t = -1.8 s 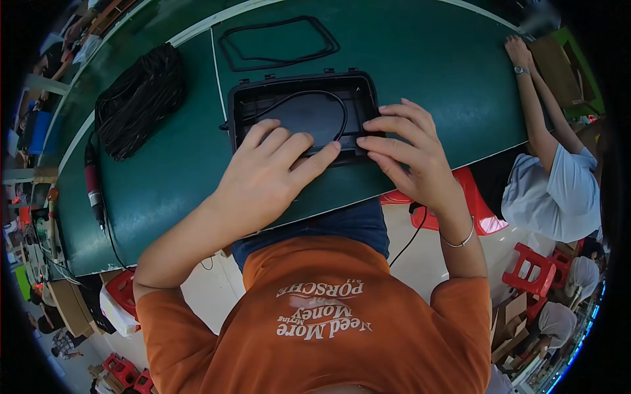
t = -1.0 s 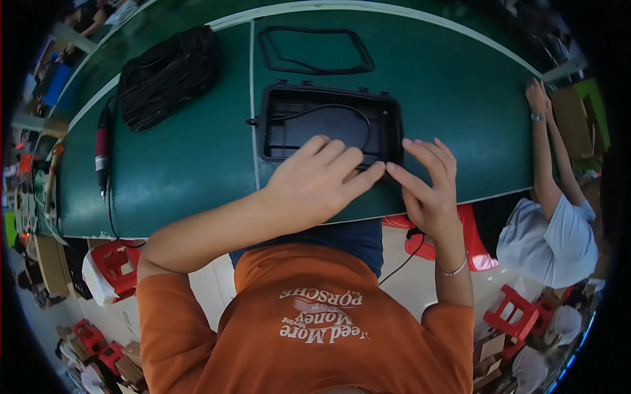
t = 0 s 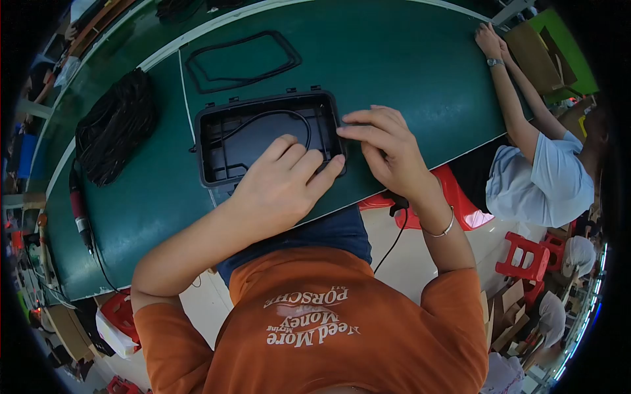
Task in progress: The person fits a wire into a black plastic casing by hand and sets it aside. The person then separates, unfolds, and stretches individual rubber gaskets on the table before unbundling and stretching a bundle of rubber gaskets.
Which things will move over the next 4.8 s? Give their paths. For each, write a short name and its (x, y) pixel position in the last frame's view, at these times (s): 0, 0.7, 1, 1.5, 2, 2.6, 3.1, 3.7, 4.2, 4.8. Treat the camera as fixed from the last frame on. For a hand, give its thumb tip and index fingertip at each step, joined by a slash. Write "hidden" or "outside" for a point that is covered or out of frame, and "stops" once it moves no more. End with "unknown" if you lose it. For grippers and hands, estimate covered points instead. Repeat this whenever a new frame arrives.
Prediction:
black plastic casing with wire: (269, 140) (290, 141) (274, 143) (273, 141) (289, 148) (286, 148) (283, 147) (270, 146) stops
left hand: (310, 184)/(339, 162) (327, 173)/(344, 143) (323, 175)/(341, 145) (329, 177)/(345, 145) (323, 168)/(349, 144) (325, 174)/(346, 158) (215, 121)/(229, 97) (211, 128)/(220, 103) (213, 128)/(216, 98) (212, 126)/(214, 96)
right hand: (364, 141)/(344, 128) (351, 126)/(340, 110) (357, 121)/(344, 104) (352, 124)/(341, 101) (333, 123)/(327, 107) (333, 121)/(321, 100) (322, 92)/(318, 87) (307, 93)/(307, 99) (292, 96)/(295, 100) (269, 101)/(277, 105)

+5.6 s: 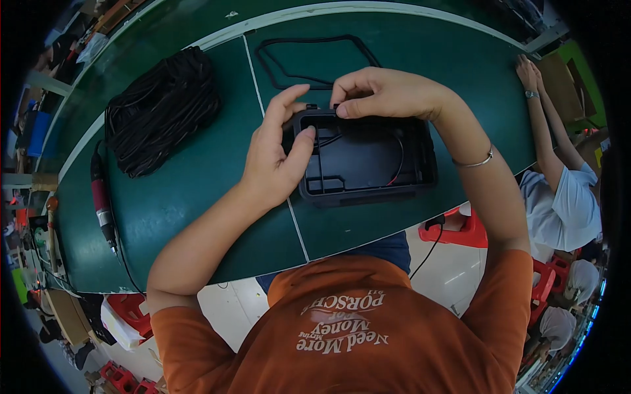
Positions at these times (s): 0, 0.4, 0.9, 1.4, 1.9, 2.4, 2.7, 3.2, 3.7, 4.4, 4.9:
black plastic casing with wire: (365, 156) (354, 154) (325, 153) (385, 157) (387, 159) (394, 153) (311, 8) outside outside outside hidden
black rectangular rubber gasket: (318, 62) (318, 62) (318, 62) (318, 62) (318, 62) (318, 62) (318, 62) (318, 62) (318, 62) (324, 62) (316, 106)
left hand: (307, 133)/(303, 88) (309, 134)/(302, 86) (314, 136)/(300, 82) (305, 129)/(316, 95) (306, 131)/(322, 110) (297, 128)/(311, 100) (216, 16)/outside outside (326, 102)/(337, 67) (303, 132)/(310, 102) (249, 86)/(288, 89)
right hand: (338, 116)/(339, 117) (332, 113)/(336, 117) (309, 114)/(333, 114) (337, 114)/(342, 120) (401, 114)/(385, 110) (431, 90)/(405, 80) (412, 49)/(401, 45) (408, 55)/(397, 54) (402, 55)/(393, 51) (306, 75)/(307, 64) (290, 160)/(295, 150)

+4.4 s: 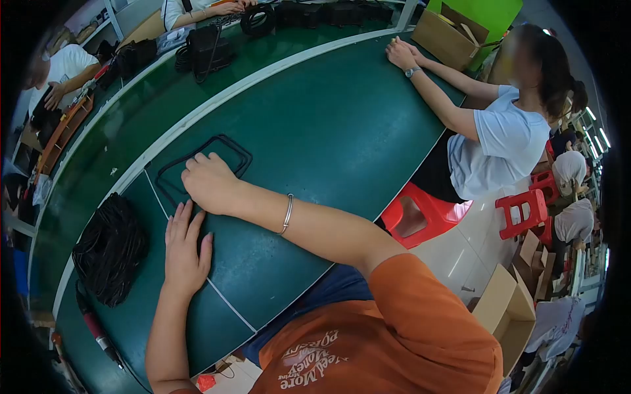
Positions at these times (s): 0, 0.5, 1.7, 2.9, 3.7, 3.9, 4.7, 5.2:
black rectangular rubber gasket: (204, 169) (199, 217) (206, 218) (229, 207) (228, 206) (225, 204) (244, 221) (243, 221)
left hand: (207, 237)/(201, 212) (152, 222)/(180, 210) (160, 222)/(169, 208) (171, 223)/(186, 217) (179, 225)/(189, 218) (178, 226)/(185, 217) (184, 237)/(185, 227) (197, 240)/(192, 233)
right hand: (195, 188)/(192, 178) (198, 266)/(197, 257) (199, 173)/(207, 173) (246, 154)/(247, 157) (248, 152)/(245, 151) (247, 148)/(246, 146) (261, 170)/(264, 164) (258, 167)/(261, 163)

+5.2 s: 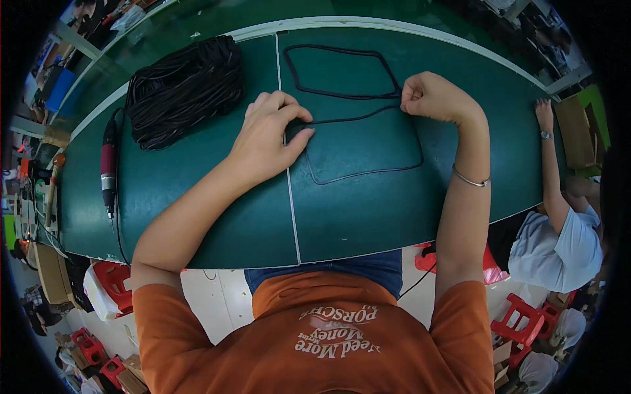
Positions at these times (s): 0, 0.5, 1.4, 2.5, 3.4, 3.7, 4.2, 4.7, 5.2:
black rectangular rubber gasket: (362, 145) (349, 97) (364, 141) (358, 126) (342, 118) (344, 122) (351, 125) (354, 129) (356, 129)
left hand: (305, 131)/(305, 120) (284, 87)/(281, 76) (306, 125)/(301, 115) (294, 98)/(299, 90) (315, 90)/(320, 85) (360, 88)/(364, 85) (342, 88)/(347, 85) unknown
right hand: (407, 108)/(412, 107) (423, 63)/(417, 59) (409, 109)/(412, 107) (413, 81)/(409, 80) (382, 80)/(373, 79) (383, 82)/(373, 80) (386, 86)/(378, 85) (392, 86)/(384, 86) (393, 85)/(384, 85)

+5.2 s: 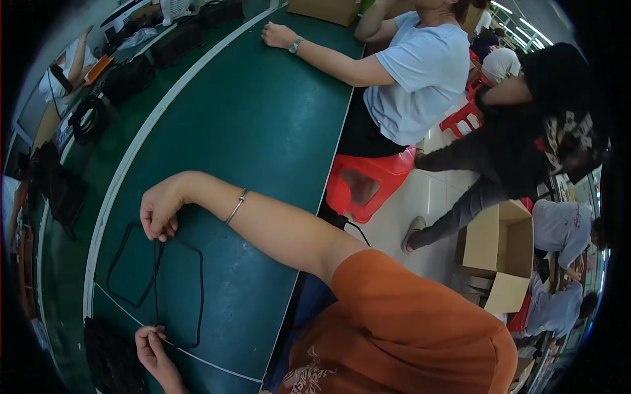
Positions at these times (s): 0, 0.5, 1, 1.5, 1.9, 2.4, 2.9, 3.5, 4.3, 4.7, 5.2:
black rectangular rubber gasket: (179, 291) (237, 228) (183, 288) (181, 290) (180, 294) stops
left hand: (150, 330)/(158, 329) (158, 326)/(164, 323) (156, 331)/(158, 327) (162, 332)/(162, 328) stops

